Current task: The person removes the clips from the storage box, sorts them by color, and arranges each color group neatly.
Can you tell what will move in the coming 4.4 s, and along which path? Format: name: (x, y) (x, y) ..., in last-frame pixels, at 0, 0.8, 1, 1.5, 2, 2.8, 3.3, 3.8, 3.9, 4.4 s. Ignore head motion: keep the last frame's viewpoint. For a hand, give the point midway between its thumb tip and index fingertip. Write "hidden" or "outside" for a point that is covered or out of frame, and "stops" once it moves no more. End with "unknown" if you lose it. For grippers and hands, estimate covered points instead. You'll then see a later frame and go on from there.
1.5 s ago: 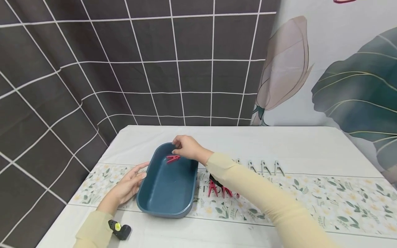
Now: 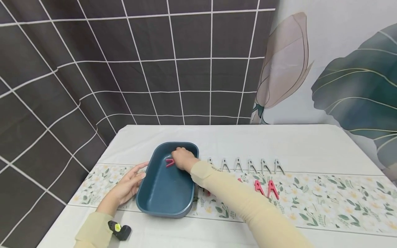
pink plastic clothespin: (171, 163) (166, 165) (166, 164) (165, 161) (167, 164) (196, 169) (212, 176) (232, 177) (240, 176) (265, 176)
right hand: (177, 159) (172, 166) (171, 165) (169, 162) (169, 166) (198, 171) (216, 176) (235, 177) (243, 174) (267, 174)

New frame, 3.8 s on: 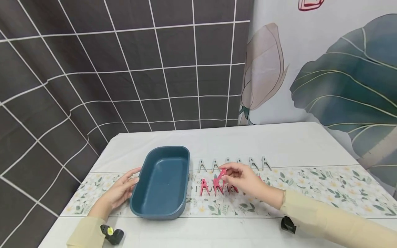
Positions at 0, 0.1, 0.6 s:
pink plastic clothespin: (221, 174) (229, 172) (252, 171)
right hand: (224, 175) (231, 171) (254, 169)

